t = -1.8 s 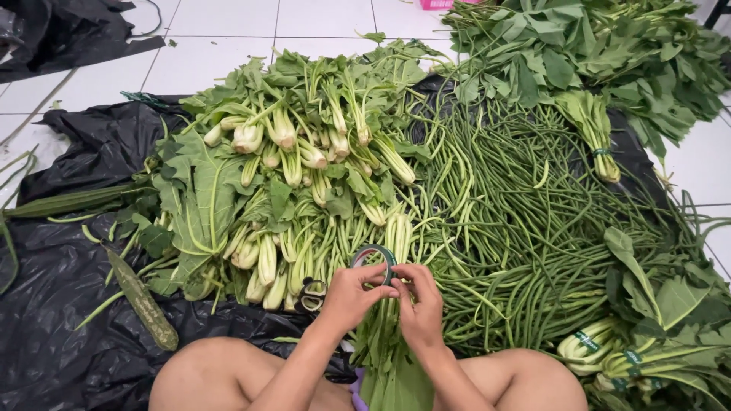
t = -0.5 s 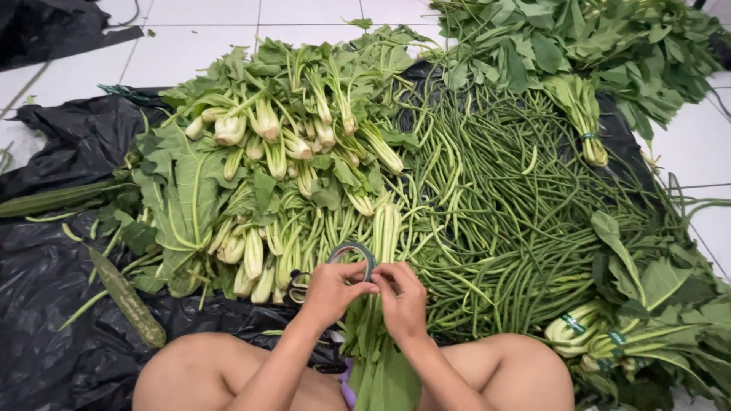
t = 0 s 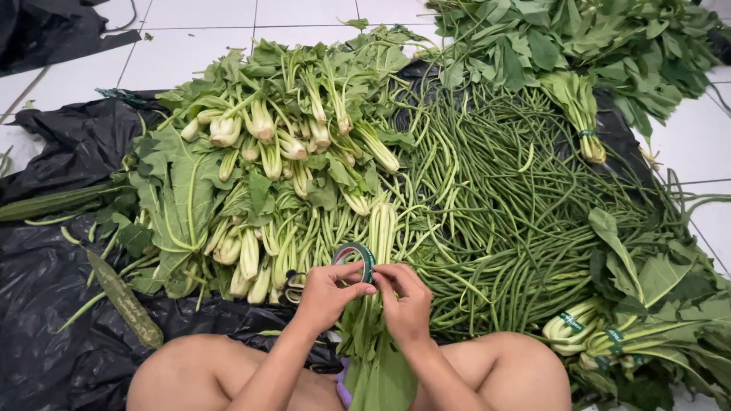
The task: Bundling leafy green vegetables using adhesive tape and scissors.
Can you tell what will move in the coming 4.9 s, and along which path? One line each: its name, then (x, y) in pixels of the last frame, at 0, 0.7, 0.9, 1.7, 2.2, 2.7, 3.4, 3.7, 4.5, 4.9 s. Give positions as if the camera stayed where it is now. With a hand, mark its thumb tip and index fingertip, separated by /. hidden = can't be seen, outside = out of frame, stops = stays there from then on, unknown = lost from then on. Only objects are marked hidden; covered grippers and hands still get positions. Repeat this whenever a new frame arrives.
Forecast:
roll of green printed tape: (353, 264) (355, 266) (354, 266) (355, 268) (356, 272) (360, 273) (359, 276) (365, 279) (365, 280) (374, 275)
left hand: (369, 292)/(366, 263) (372, 294)/(365, 264) (371, 293)/(364, 266) (376, 287)/(364, 264) (375, 286)/(361, 266) (376, 286)/(368, 271) (374, 275)/(361, 283) (380, 284)/(370, 289) (372, 280)/(373, 286) (382, 284)/(382, 286)
right hand: (376, 279)/(374, 269) (378, 277)/(376, 273) (378, 276)/(374, 269) (382, 269)/(376, 276) (376, 267)/(375, 260) (379, 264)/(376, 271) (385, 263)/(388, 262) (384, 268)/(384, 259) (387, 266)/(384, 270) (397, 260)/(394, 262)

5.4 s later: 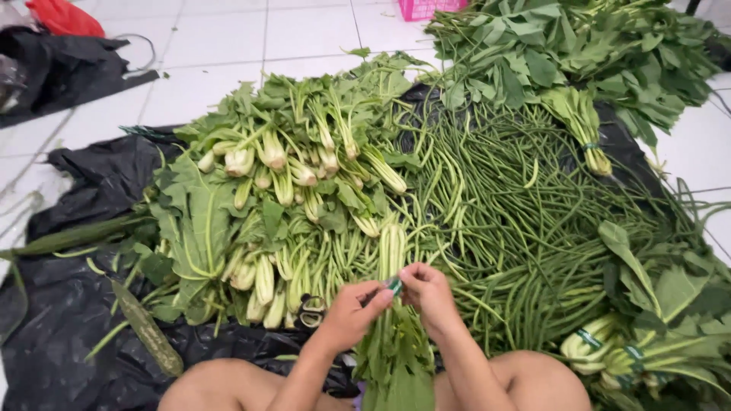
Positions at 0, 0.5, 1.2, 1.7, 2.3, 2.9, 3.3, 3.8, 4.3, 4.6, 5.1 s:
roll of green printed tape: (378, 295) (373, 295) (363, 294) (370, 301) (373, 318) (374, 326) (367, 329) (371, 330) (370, 339) (371, 341) (367, 344)
left hand: (387, 296)/(393, 301) (387, 294)/(381, 300) (377, 292)/(375, 295) (383, 303)/(357, 313) (394, 326)/(392, 287) (394, 334)/(395, 280) (392, 331)/(395, 281) (391, 336)/(396, 292) (391, 350)/(403, 287) (390, 353)/(406, 291) (389, 356)/(402, 290)
right hand: (404, 274)/(403, 279) (421, 274)/(416, 274) (411, 274)/(407, 271) (409, 274)/(405, 271) (407, 272)/(403, 267) (407, 272)/(403, 269) (410, 272)/(407, 267) (419, 272)/(429, 253) (413, 271)/(413, 255) (410, 273)/(413, 255) (411, 266)/(413, 250)

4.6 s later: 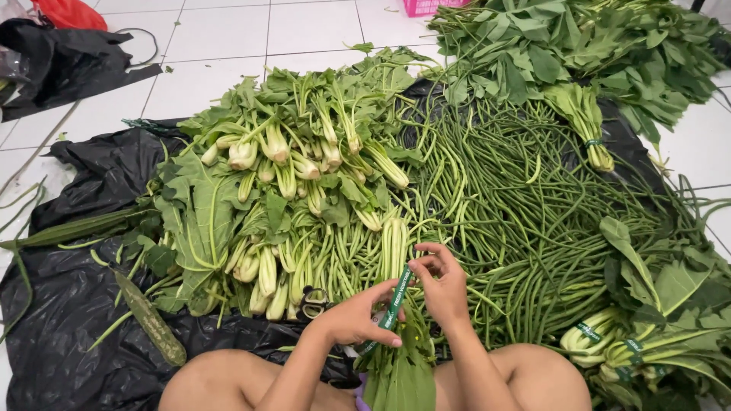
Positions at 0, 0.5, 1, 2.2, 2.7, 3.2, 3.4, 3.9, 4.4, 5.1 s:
roll of green printed tape: (375, 333) (370, 337) (296, 314) (305, 347) (311, 351) (346, 330) (357, 322) (360, 319) (359, 327) (360, 327)
small scissors: (314, 303) (314, 303) hidden hidden (381, 300) (415, 281) (419, 270) (440, 291) (418, 308) (413, 306)
left hand: (393, 345)/(409, 284) (393, 347)/(405, 284) (319, 273)/(284, 238) (336, 337)/(346, 259) (334, 343)/(344, 264) (362, 323)/(365, 257) (368, 326)/(375, 264) (371, 325)/(377, 263) stops
right hand: (413, 268)/(416, 249) (414, 260)/(416, 245) (402, 295)/(398, 283) (357, 307)/(359, 303) (391, 294)/(383, 286) (419, 285)/(421, 281) (417, 286)/(418, 255) (432, 299)/(424, 301) (412, 327)/(410, 319) (414, 319)/(403, 310)

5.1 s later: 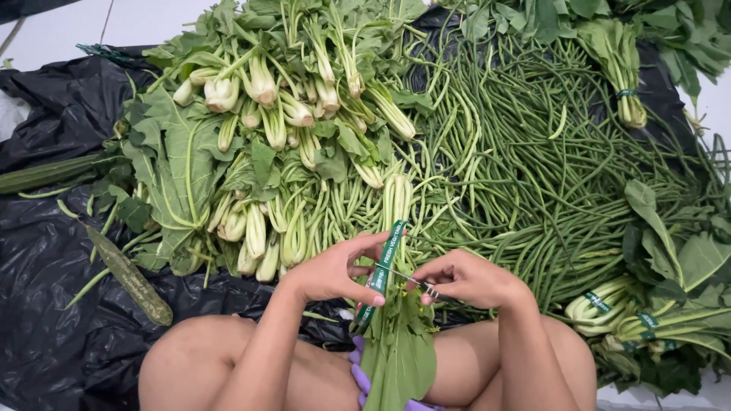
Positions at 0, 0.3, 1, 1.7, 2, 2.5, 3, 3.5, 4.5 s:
roll of green printed tape: (364, 311) (365, 311) (365, 294) (372, 302) (371, 311) (346, 283) (312, 282) (325, 287) (325, 287)
small scissors: (423, 285) (408, 276) (457, 249) (464, 244) stops
bunch of leafy greens with pale stalks: (400, 303) (400, 303) (400, 303) (400, 303) (400, 303) (400, 303) (395, 295) (409, 294) outside
strip of green printed tape: hidden (386, 231) (379, 217) (393, 234) (400, 244) (449, 200) (439, 189) (465, 218) (613, 387)
left hand: (377, 309)/(387, 236) (382, 301)/(379, 227) (380, 292)/(369, 217) (388, 306)/(386, 233) (388, 312)/(394, 239) (368, 291)/(368, 225) (345, 281)/(355, 250) (363, 255)/(358, 228) (459, 384)/(462, 319)
right hand: (423, 300)/(411, 288) (427, 296)/(410, 278) (446, 261)/(442, 243) (438, 216)/(430, 217) (407, 231)/(399, 221) (464, 191)/(466, 192) (374, 233)/(437, 187) (424, 242)/(474, 207) (459, 410)/(593, 375)

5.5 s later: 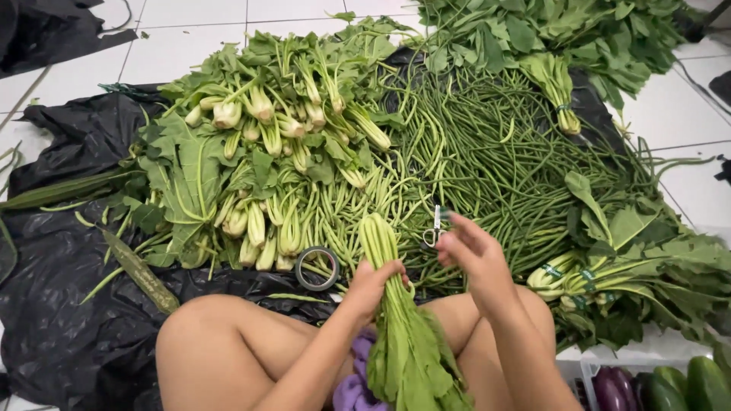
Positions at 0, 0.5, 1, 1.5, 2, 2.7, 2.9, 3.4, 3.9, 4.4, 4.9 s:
bunch of leafy greens with pale stalks: (397, 311) (390, 295) (388, 290) (387, 285) (387, 276) (384, 270) (382, 273) stops
strip of green printed tape: (444, 215) (375, 226) (378, 225) (380, 231) (379, 230) (372, 229) (367, 231) stops
left hand: (403, 266)/(395, 267) (389, 260)/(385, 262) (371, 257)/(388, 254) (361, 239)/(392, 251) (361, 236)/(386, 237) (352, 224)/(382, 245) (348, 226)/(380, 222) (347, 227)/(381, 222) (353, 226)/(398, 227) (345, 224)/(394, 224) (343, 225)/(388, 230)
right hand: (444, 239)/(449, 215) (390, 224)/(388, 220) (395, 229)/(387, 223) (400, 232)/(393, 231) (400, 224)/(395, 226) (389, 224)/(383, 229) (385, 227)/(380, 233) (386, 230)/(381, 237) (387, 239)/(389, 257) (416, 230)/(406, 232) (388, 230)/(387, 223)

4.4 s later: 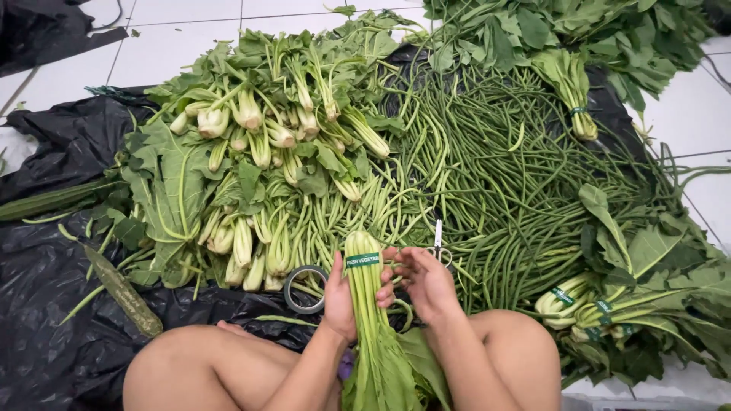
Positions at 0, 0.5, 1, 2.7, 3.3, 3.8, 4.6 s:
bunch of leafy greens with pale stalks: (372, 323) (372, 321) (374, 321) (363, 326) (385, 302) (391, 301) (380, 310)
left hand: (337, 248)/(392, 248) (335, 250)/(385, 256) (344, 249)/(388, 257) (347, 259)/(353, 261) (351, 256)/(352, 231) (347, 253)/(337, 228) (352, 251)/(338, 238)
right hand: (418, 252)/(406, 253) (386, 255)/(385, 245) (395, 248)/(390, 239) (424, 339)/(374, 329) (416, 264)/(384, 257) (402, 290)/(375, 299) (406, 329)/(384, 275)

